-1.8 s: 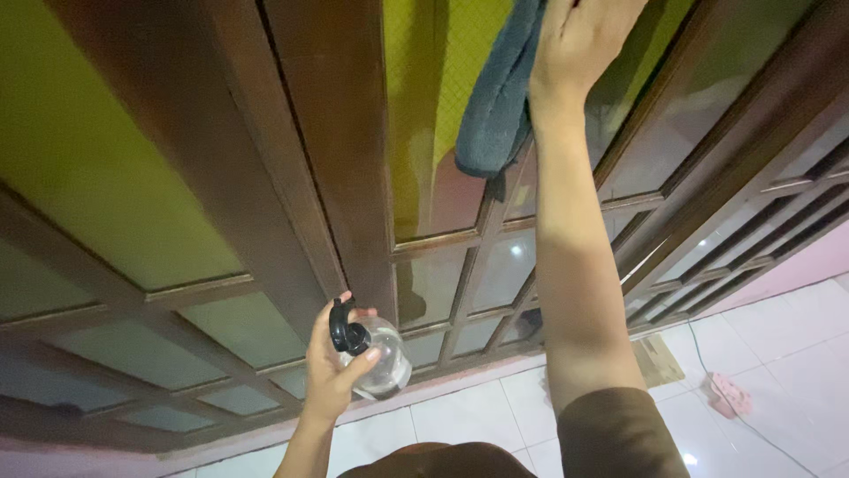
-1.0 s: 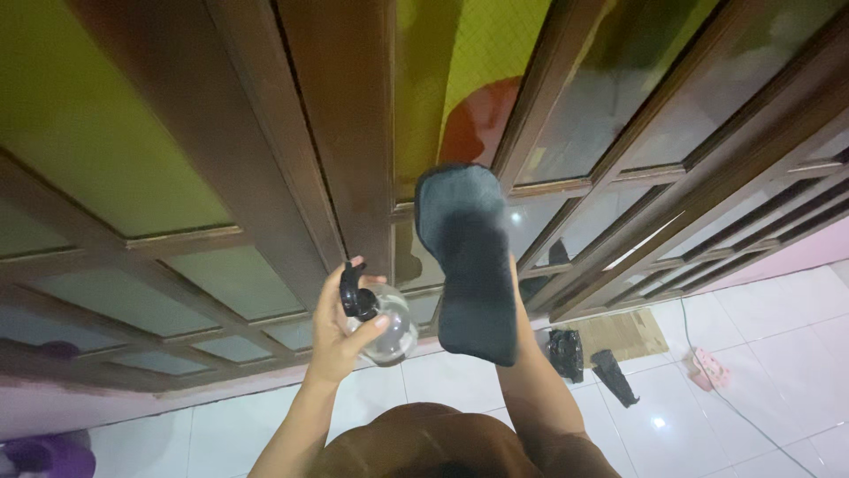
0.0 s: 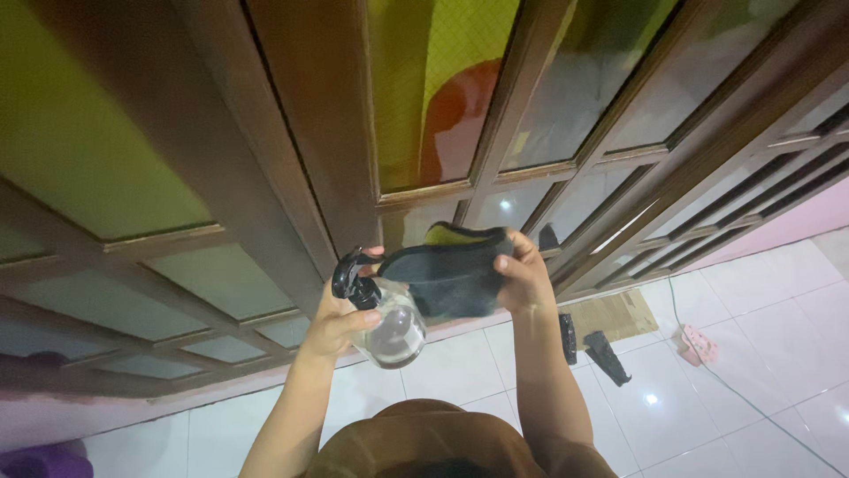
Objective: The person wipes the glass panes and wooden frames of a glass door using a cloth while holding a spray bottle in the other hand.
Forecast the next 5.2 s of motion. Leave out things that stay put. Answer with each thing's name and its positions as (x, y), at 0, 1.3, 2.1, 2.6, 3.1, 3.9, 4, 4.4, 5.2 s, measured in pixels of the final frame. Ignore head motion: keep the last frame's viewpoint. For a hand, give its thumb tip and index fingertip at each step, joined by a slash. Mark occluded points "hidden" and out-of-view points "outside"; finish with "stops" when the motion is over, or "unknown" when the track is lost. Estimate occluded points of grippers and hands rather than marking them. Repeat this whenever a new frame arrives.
clear spray bottle with black trigger: (385, 323) (373, 310) (369, 262) (377, 286) (361, 292) (363, 297) (363, 296) (371, 299) (355, 293)
dark gray and yellow-green cloth: (448, 272) (436, 285) (464, 257) (456, 218) (462, 168) (476, 62) (477, 48) (437, 197) (369, 164)
left hand: (375, 320)/(377, 253) (365, 289)/(373, 230) (384, 255)/(359, 209) (390, 279)/(364, 230) (368, 285)/(338, 238) (366, 289)/(346, 238) (364, 288)/(345, 238) (371, 291)/(355, 239) (353, 287)/(332, 237)
right hand: (497, 260)/(498, 236) (442, 258)/(428, 241) (475, 250)/(465, 219) (430, 250)/(443, 215) unknown

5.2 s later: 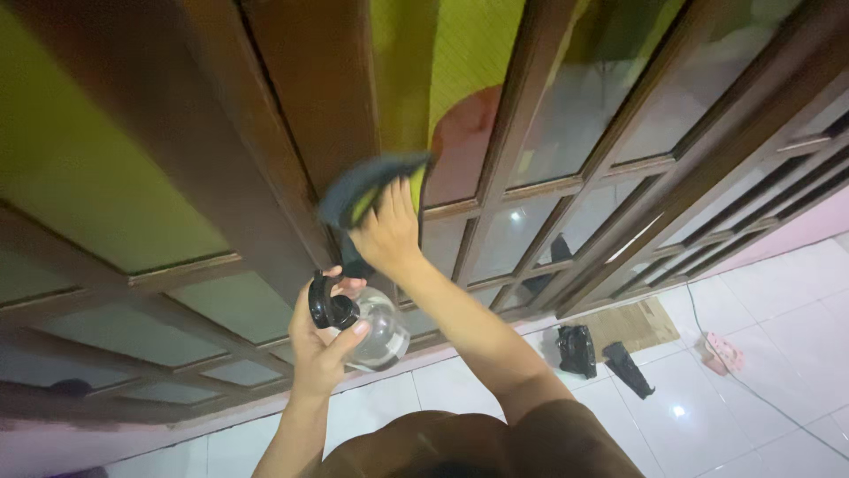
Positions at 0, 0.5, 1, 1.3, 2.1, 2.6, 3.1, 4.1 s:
clear spray bottle with black trigger: (367, 329) (389, 333) (374, 341) (375, 338) (380, 342) (380, 343) (387, 351) (426, 348)
dark gray and yellow-green cloth: (371, 193) (446, 182) (455, 165) (460, 156) (473, 109) (509, 190) (519, 100) hidden
left hand: (365, 323)/(339, 273) (388, 328)/(366, 274) (374, 335)/(350, 279) (375, 330)/(354, 278) (379, 336)/(359, 282) (378, 336)/(359, 281) (385, 343)/(366, 290) (425, 343)/(400, 289)
right hand: (351, 221)/(371, 199) (414, 200)/(432, 171) unknown

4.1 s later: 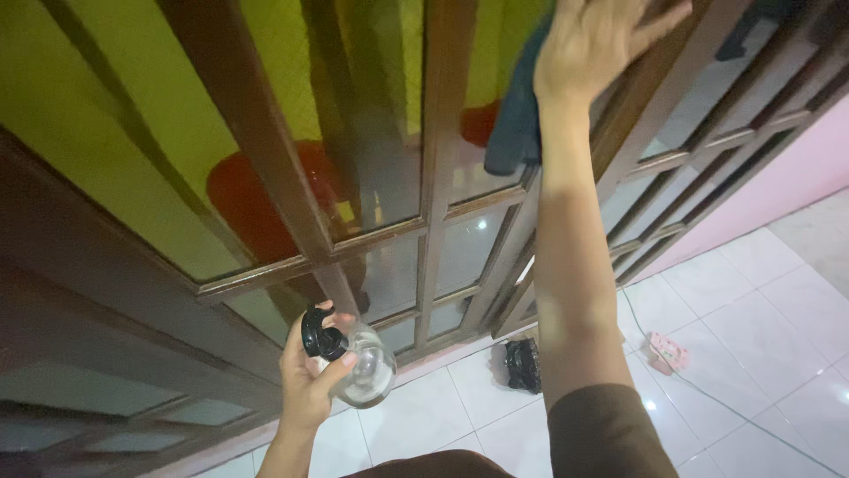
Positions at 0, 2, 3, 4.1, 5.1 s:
clear spray bottle with black trigger: (354, 361) (263, 388) (302, 334) (263, 372) (264, 374)
dark gray and yellow-green cloth: hidden (258, 156) (361, 239) hidden (300, 130)
left hand: (353, 356)/(328, 305) (260, 380)/(245, 325) (319, 323)/(298, 282) (273, 364)/(246, 309) (271, 368)/(250, 314)

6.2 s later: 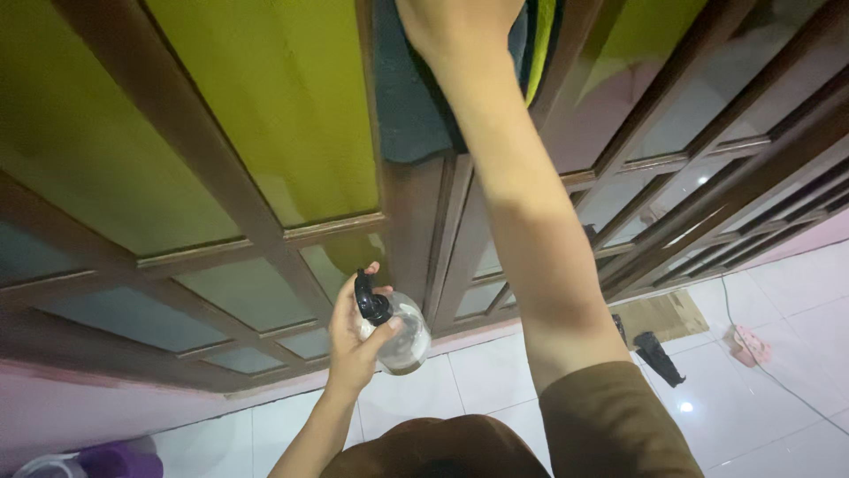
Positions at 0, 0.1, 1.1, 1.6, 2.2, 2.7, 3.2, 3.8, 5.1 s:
clear spray bottle with black trigger: (394, 331) (395, 329) (397, 345) (403, 345) (414, 337) (410, 345) (433, 338) (491, 379) (315, 379)
dark gray and yellow-green cloth: hidden hidden (460, 208) (469, 188) (462, 107) (446, 128) (397, 80) (432, 216) (405, 117)
left hand: (396, 322)/(367, 270) (396, 320)/(366, 269) (401, 333)/(376, 285) (409, 334)/(385, 282) (419, 329)/(391, 277) (416, 332)/(385, 284) (437, 329)/(400, 283) (496, 367)/(454, 324) (324, 370)/(297, 311)

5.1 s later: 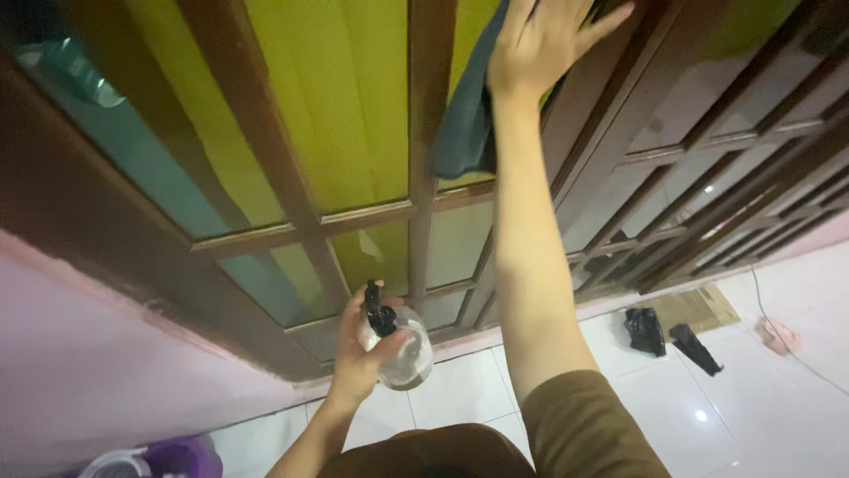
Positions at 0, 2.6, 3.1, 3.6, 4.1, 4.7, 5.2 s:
clear spray bottle with black trigger: (398, 345) (353, 342) (352, 343) (350, 344) (351, 346) (365, 349) (372, 347)
dark gray and yellow-green cloth: (475, 106) (271, 111) (384, 168) (345, 165) (302, 162) (363, 175) (356, 202)
left hand: (406, 337)/(378, 285) (355, 330)/(323, 289) (352, 333)/(316, 290) (350, 333)/(320, 290) (354, 335)/(318, 293) (369, 339)/(336, 293) (373, 337)/(339, 290)
right hand: (522, 2)/outside (207, 82)/(190, 26) (374, 138)/(349, 107) unknown

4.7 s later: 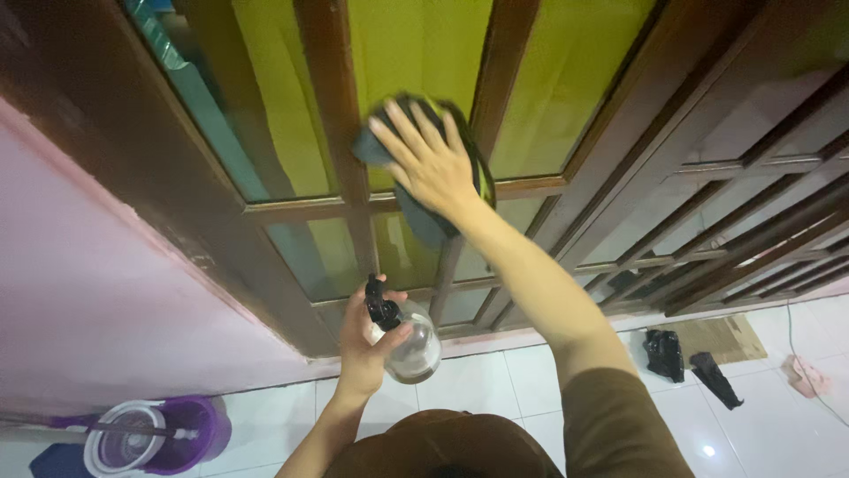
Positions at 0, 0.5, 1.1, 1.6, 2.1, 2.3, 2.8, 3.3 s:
clear spray bottle with black trigger: (405, 339) (412, 338) (412, 332) (403, 338) (416, 331) (434, 332) (427, 333) (436, 326)
dark gray and yellow-green cloth: (424, 166) (411, 192) (398, 216) (489, 152) (513, 118) (493, 218) (580, 164) (613, 133)
left hand: (410, 329)/(382, 279) (415, 328)/(385, 277) (415, 323)/(386, 276) (409, 326)/(381, 278) (420, 321)/(397, 273) (439, 320)/(418, 271) (430, 323)/(409, 273) (436, 316)/(413, 268)

